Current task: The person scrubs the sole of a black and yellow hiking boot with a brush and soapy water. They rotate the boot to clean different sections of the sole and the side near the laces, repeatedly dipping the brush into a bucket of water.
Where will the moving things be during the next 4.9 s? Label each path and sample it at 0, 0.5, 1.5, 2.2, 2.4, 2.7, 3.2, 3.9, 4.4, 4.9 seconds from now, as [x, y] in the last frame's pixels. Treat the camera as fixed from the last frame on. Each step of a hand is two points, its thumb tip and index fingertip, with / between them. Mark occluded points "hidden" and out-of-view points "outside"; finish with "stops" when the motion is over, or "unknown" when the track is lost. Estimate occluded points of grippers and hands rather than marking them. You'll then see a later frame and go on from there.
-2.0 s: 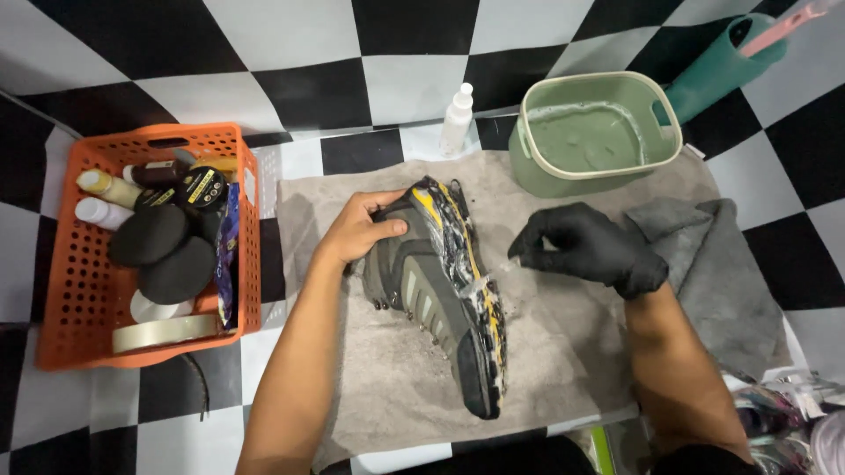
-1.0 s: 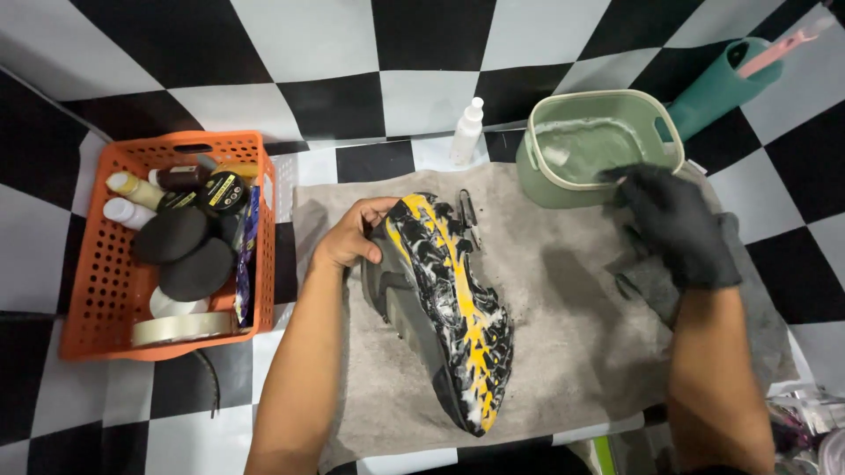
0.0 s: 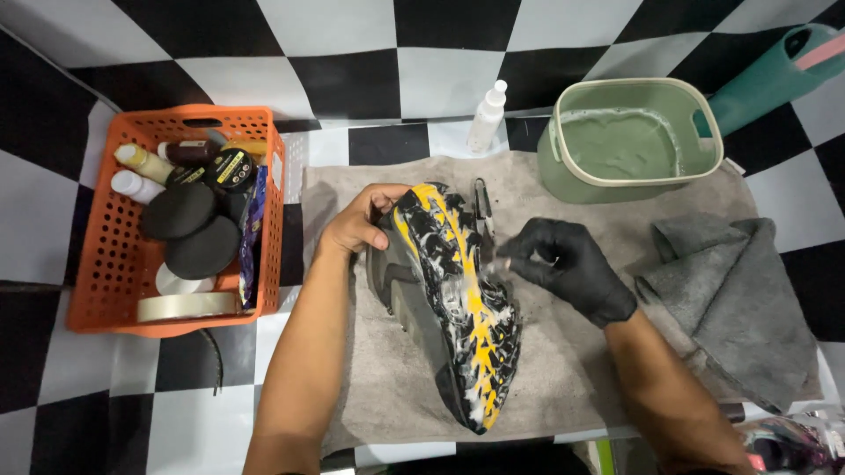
small clear toothbrush: [483, 272] [490, 300] [502, 265] [503, 250] [502, 259] [501, 265] [501, 268] [498, 262] stops
left hand: [392, 250]/[428, 196] [381, 251]/[421, 200] [382, 251]/[418, 204] [379, 247]/[413, 204] [378, 247]/[415, 206] [377, 245]/[412, 204] [376, 245]/[412, 208] [378, 240]/[413, 204] stops
right hand: [494, 265]/[510, 262] [508, 289]/[510, 278] [518, 261]/[520, 250] [520, 246]/[521, 233] [516, 252]/[517, 241] [515, 257]/[519, 245] [518, 257]/[521, 248] [520, 255]/[522, 242] stops

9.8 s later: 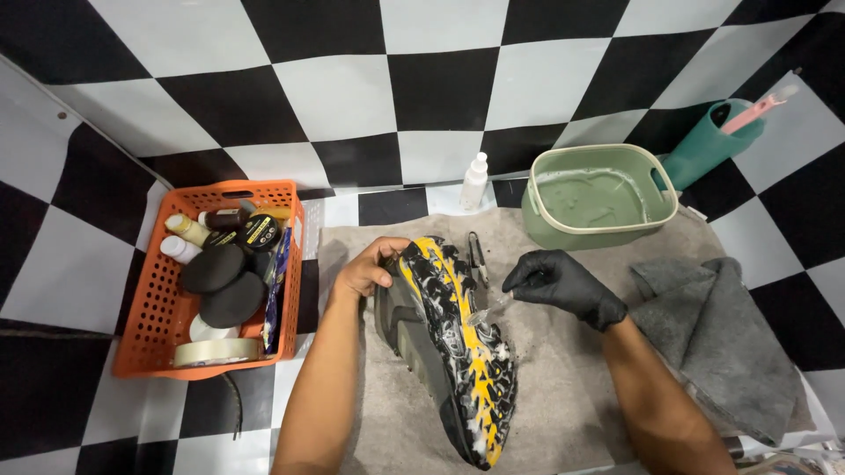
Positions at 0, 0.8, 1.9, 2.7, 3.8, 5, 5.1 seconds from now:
small clear toothbrush: [492, 307] [491, 310] [493, 296] [492, 296] hidden [476, 271] [475, 287]
right hand: [507, 299]/[507, 288] [506, 299]/[506, 287] [508, 289]/[508, 279] [506, 290]/[508, 278] [616, 193]/[612, 193] [488, 274]/[490, 264] [485, 288]/[488, 277]

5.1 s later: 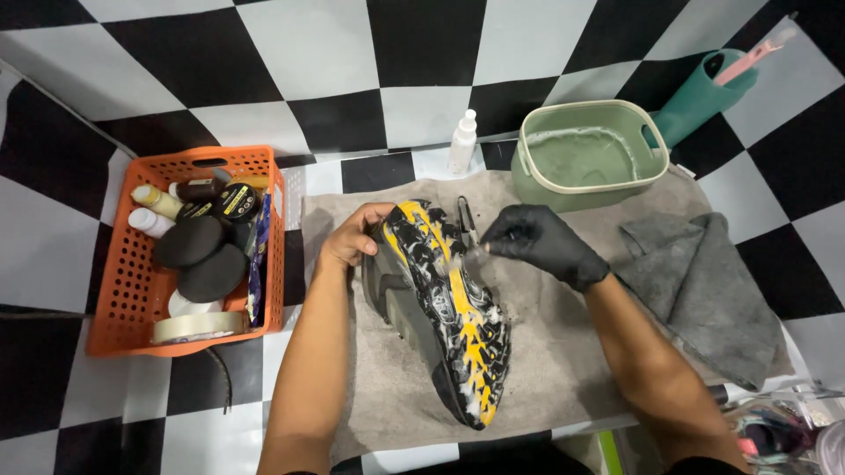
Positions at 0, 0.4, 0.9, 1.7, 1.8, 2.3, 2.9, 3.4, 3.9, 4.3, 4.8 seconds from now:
black and yellow hiking boot: [440, 309] [439, 312] [440, 312] [439, 308] [441, 306] [421, 262] [440, 216] [451, 248] [452, 255] stops
small clear toothbrush: [469, 256] [477, 266] [472, 271] [469, 260] [469, 262] [475, 229] [521, 204] [505, 256] [498, 250] [483, 271] [484, 249]
left hand: [382, 254]/[414, 217] [383, 257]/[413, 220] [381, 260]/[413, 219] [379, 268]/[408, 214] [395, 278]/[418, 211] [373, 263]/[372, 191] [417, 256]/[361, 205] [434, 317]/[385, 237] [433, 297]/[396, 254] stops
right hand: [478, 256]/[481, 245] [482, 250]/[487, 242] [482, 263]/[488, 253] [480, 255]/[487, 246] [482, 256]/[488, 247] [495, 225]/[500, 215] [528, 198]/[533, 193] [529, 270]/[521, 253] [521, 269]/[518, 252] [490, 281]/[482, 264] [515, 271]/[507, 255]

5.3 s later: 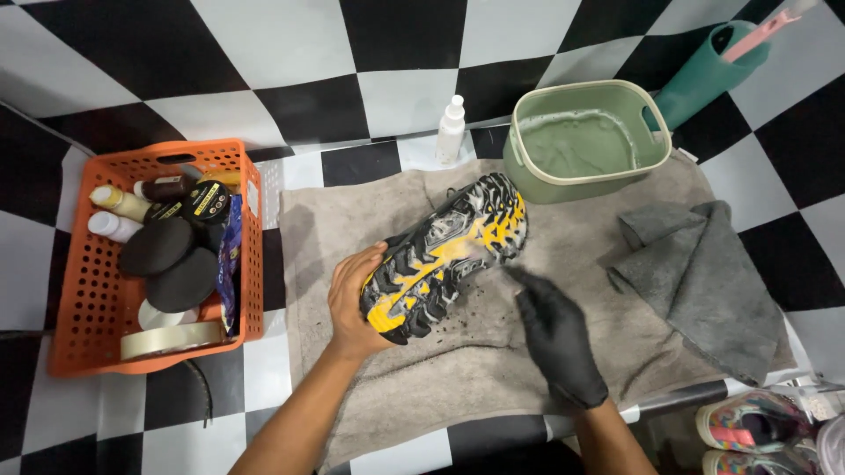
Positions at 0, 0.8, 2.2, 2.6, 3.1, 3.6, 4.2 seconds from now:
small clear toothbrush: [494, 261] [490, 280] [454, 324] [475, 289] [462, 294] [476, 287] [508, 250]
left hand: [420, 311]/[380, 258] [417, 299]/[378, 254] [426, 320]/[379, 254] [423, 313]/[379, 255] [425, 318]/[384, 253] [433, 310]/[385, 246] [444, 296]/[389, 239]
right hand: [518, 294]/[509, 268] [519, 313]/[506, 281] [486, 346]/[466, 320] [505, 321]/[492, 288] [498, 320]/[481, 291] [505, 307]/[491, 284] [531, 276]/[522, 252]

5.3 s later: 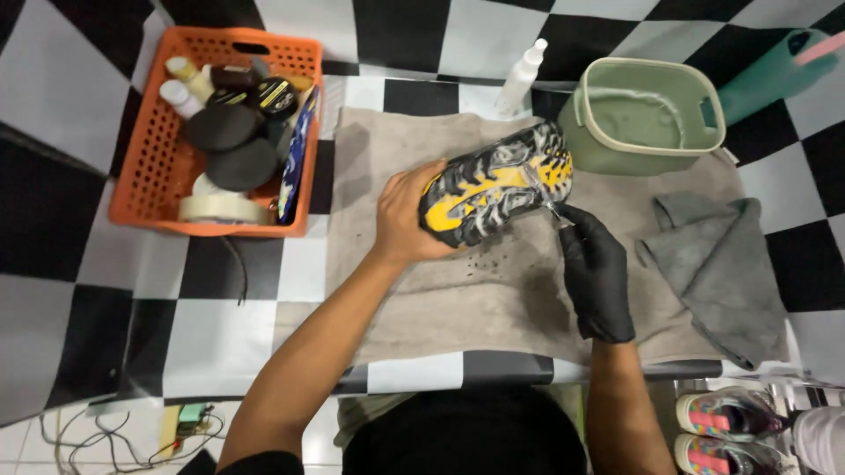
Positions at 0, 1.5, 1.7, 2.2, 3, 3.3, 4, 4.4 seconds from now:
small clear toothbrush: [544, 198] [546, 191] [546, 182] [528, 183] [548, 169] [545, 171] [555, 182] [536, 199]
right hand: [567, 225]/[561, 202] [563, 218]/[557, 199] [563, 203]/[558, 184] [552, 205]/[544, 192] [579, 199]/[577, 183] [576, 203]/[575, 187] [579, 206]/[576, 188] [559, 218]/[553, 204]

